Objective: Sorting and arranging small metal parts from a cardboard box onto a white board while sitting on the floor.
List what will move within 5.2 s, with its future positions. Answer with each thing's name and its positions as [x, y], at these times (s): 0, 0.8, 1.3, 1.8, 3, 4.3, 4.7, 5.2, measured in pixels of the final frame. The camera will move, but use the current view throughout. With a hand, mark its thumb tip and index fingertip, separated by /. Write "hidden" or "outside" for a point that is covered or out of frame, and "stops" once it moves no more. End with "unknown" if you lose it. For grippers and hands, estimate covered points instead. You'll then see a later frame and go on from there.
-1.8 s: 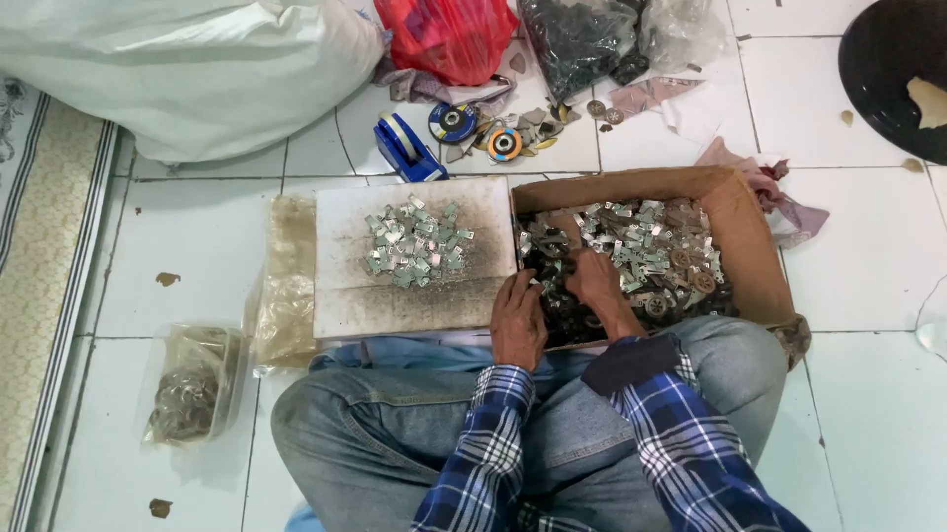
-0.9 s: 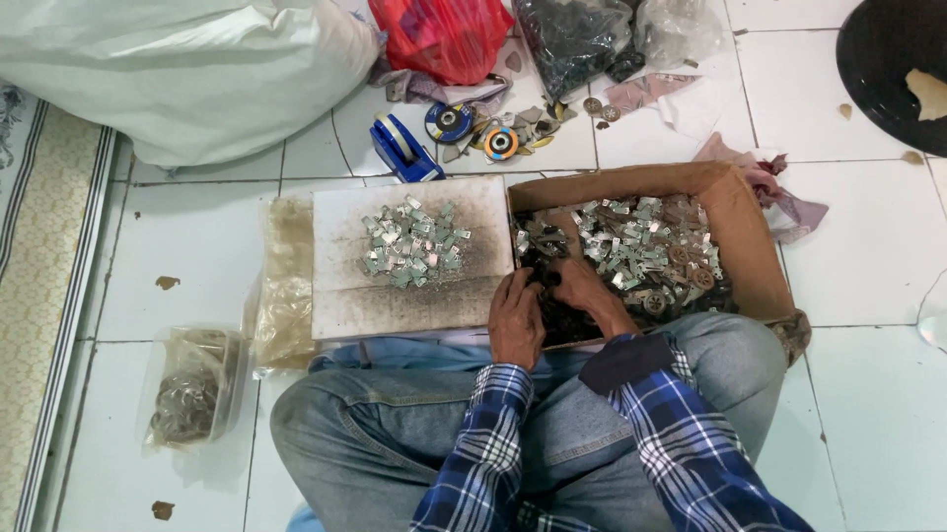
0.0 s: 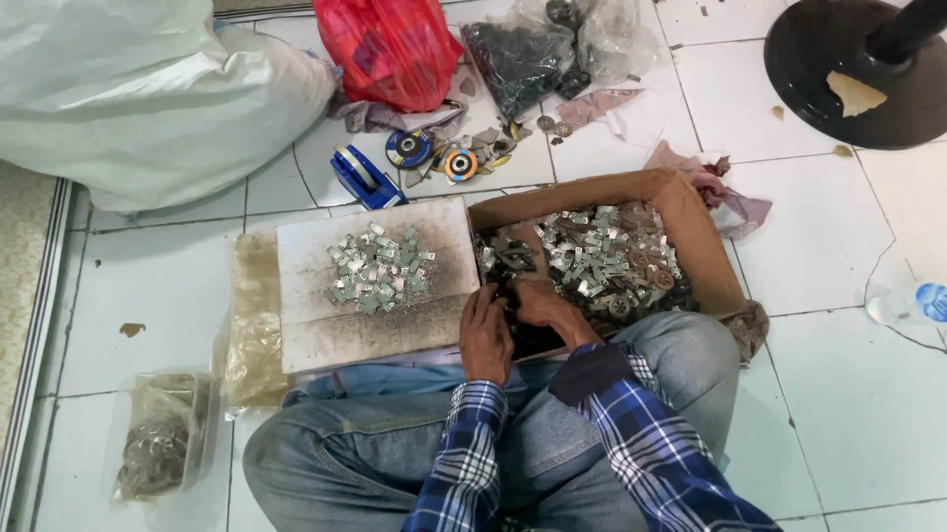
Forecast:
small bunch of silver metal clips: hidden [524, 275] [525, 278] [525, 283] [519, 294] [473, 299] [384, 296] hidden
left hand: [500, 313]/[507, 304] [506, 269]/[517, 265] [509, 274]/[511, 266] [509, 281]/[508, 269] [489, 275]/[513, 274] [464, 301]/[466, 287] [369, 303]/[368, 282] [369, 310]/[311, 297]
right hand: [513, 311]/[515, 304] [520, 275]/[523, 268] [533, 260]/[526, 268] [531, 270]/[532, 260] [539, 270]/[532, 258] [521, 276]/[531, 254] [403, 311]/[390, 281] [382, 289]/[396, 251]

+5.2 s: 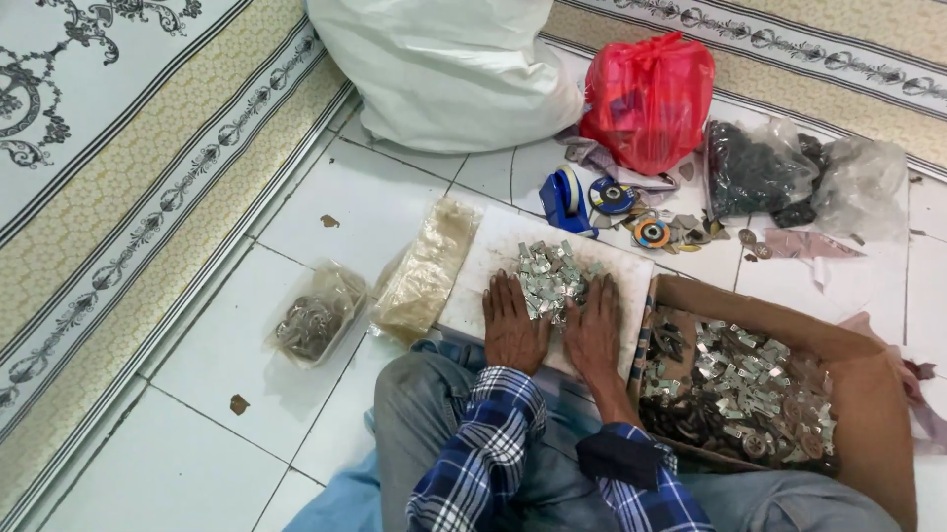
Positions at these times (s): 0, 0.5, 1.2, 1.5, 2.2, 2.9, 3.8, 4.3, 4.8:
clear plastic bag: [428, 272] [428, 272] [428, 272] [428, 272] [428, 272] [423, 265] [431, 283] [513, 305] [546, 329]
pile of small silver metal clips: [553, 279] [543, 278] [540, 276] [537, 279] [534, 283] [550, 285] stops
left hand: [553, 313]/[515, 277] [560, 320]/[510, 279] [555, 324]/[509, 281] [554, 326]/[509, 281] [475, 269]/[468, 274] [416, 300]/[414, 300] [459, 309]/[450, 296] [492, 323]/[489, 291] [482, 311]/[459, 294]
right hand: [568, 302]/[595, 278] [555, 291]/[581, 263] [552, 296]/[578, 268] [551, 297]/[580, 269] [550, 300]/[583, 271] [551, 301]/[582, 275] [504, 313]/[513, 282] [569, 323]/[559, 320] [595, 364]/[581, 346]

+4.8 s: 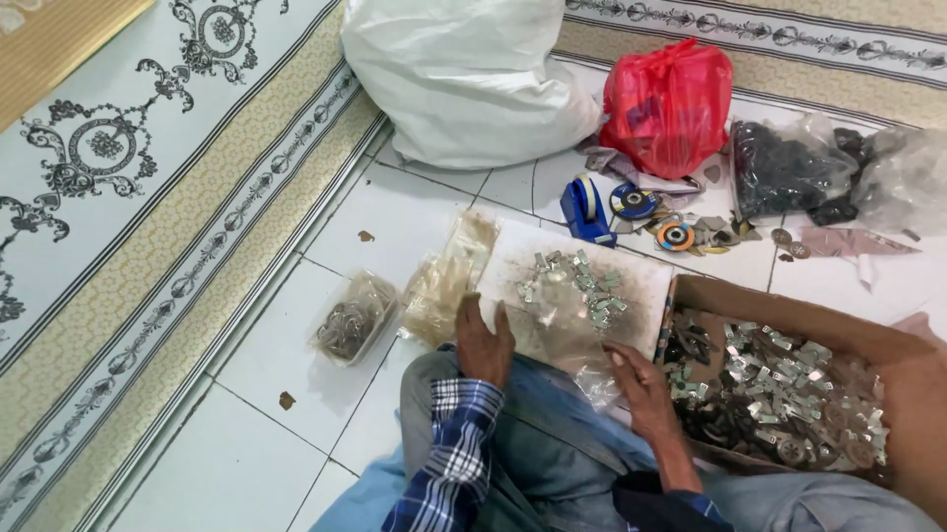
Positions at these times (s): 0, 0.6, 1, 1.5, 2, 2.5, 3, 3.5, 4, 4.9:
clear plastic bag: [567, 328] [591, 356] [590, 372] [561, 323] [536, 329] [528, 335] [550, 326] [550, 299] [553, 294] [571, 294]
left hand: [501, 310]/[479, 295] [569, 348]/[580, 336] [575, 352]/[586, 340] [603, 350]/[584, 334] [547, 353]/[550, 336] [538, 345]/[536, 331] [531, 316]/[530, 308] [518, 281]/[519, 272] [529, 276]/[531, 267] [543, 283]/[544, 277]
right hand: [614, 362]/[601, 344] [659, 375]/[617, 354] [636, 371]/[630, 366] [595, 359]/[596, 357] [580, 345]/[589, 325] [582, 340]/[576, 337] [574, 318]/[579, 288] [572, 321]/[586, 283] [573, 313]/[580, 291] [603, 294]/[614, 288]

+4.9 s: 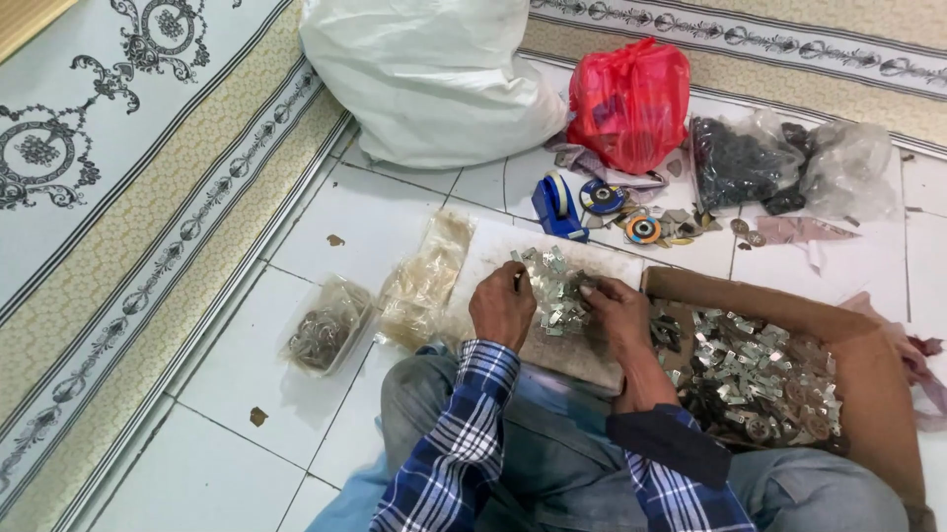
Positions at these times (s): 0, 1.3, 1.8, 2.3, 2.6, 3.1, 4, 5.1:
clear plastic bag: [549, 287] [541, 294] [525, 296] [532, 297] [540, 293] [546, 299] [545, 289] [540, 289]
pile of small silver metal clips: [562, 293] [550, 294] [545, 293] [544, 288] [548, 299] [555, 312] [560, 314] [547, 309]
left hand: [521, 278]/[522, 273] [537, 277]/[540, 273] [496, 279]/[498, 272] [507, 278]/[509, 269] [512, 279]/[515, 270] [535, 283]/[537, 277] [513, 265]/[516, 258] [505, 275]/[507, 270]
right hand: [579, 287]/[589, 281] [562, 271]/[545, 263] [559, 323]/[579, 296] [562, 318]/[561, 303] [574, 308]/[569, 299] [558, 299]/[551, 282] [569, 253]/[565, 245] [565, 299]/[553, 281]

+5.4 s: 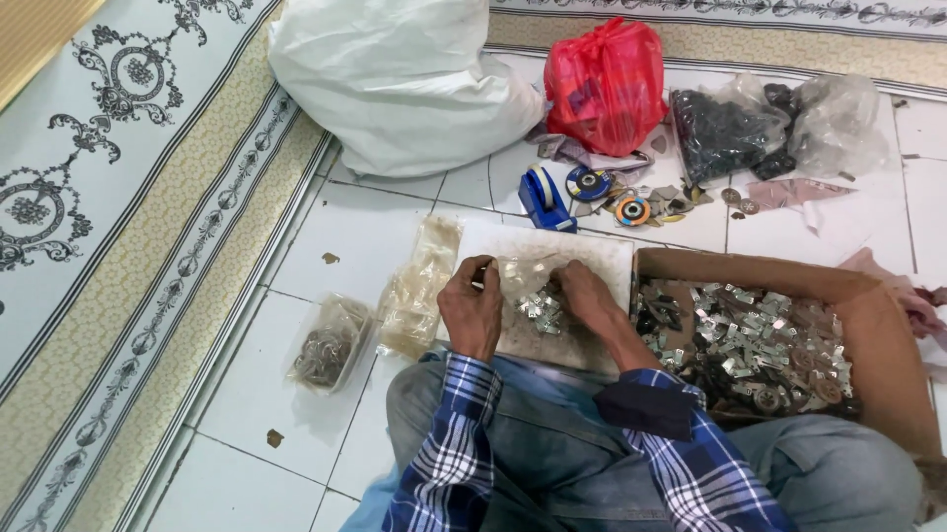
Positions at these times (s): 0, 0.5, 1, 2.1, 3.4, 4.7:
left hand: [491, 268]/[494, 262] [497, 273]/[500, 265] [501, 274]/[505, 269] [522, 272]/[526, 266] [492, 267]/[495, 260] [508, 272]/[514, 269]
right hand: [562, 284]/[560, 282] [572, 282]/[566, 266] [536, 286]/[522, 269] [540, 276]/[535, 255] [554, 310]/[551, 294] [538, 280]/[518, 262]

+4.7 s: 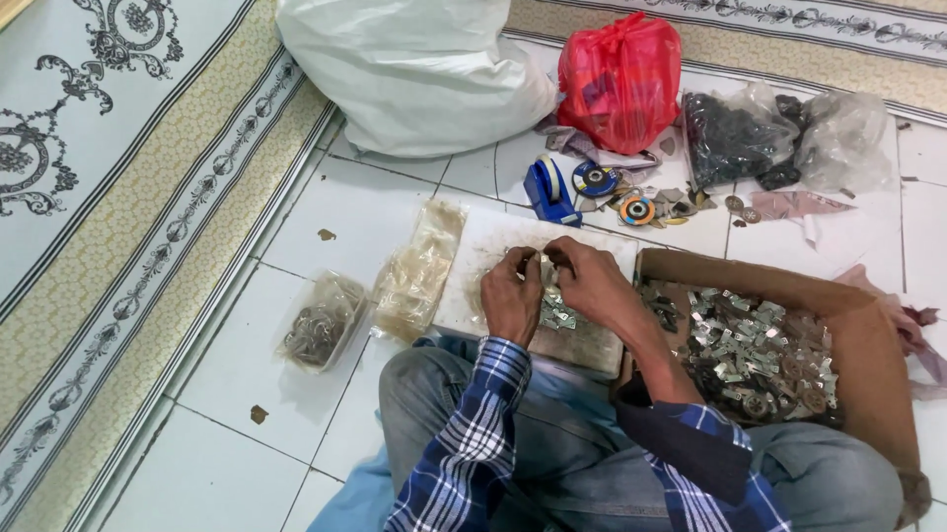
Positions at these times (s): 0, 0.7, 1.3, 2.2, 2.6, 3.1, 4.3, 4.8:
clear plastic bag: [546, 287] [542, 272] [535, 268] [554, 280] [561, 284] [555, 281] [559, 287] [548, 279]
pile of small silver metal clips: [556, 306] [547, 293] [541, 288] [554, 301] [562, 302] [565, 302] [566, 305] [560, 299]
left hand: [534, 259]/[538, 256] [499, 240]/[503, 235] [501, 244]/[504, 238] [525, 252]/[528, 247] [533, 253]/[537, 249] [535, 253]/[538, 249] [540, 252]/[546, 248] [509, 253]/[513, 248]
right hand: [563, 269]/[543, 250] [544, 327]/[570, 294] [536, 294]/[534, 271] [579, 279]/[581, 266] [594, 266]/[597, 260] [564, 268]/[561, 250] [565, 252]/[558, 245] [557, 326]/[583, 288]

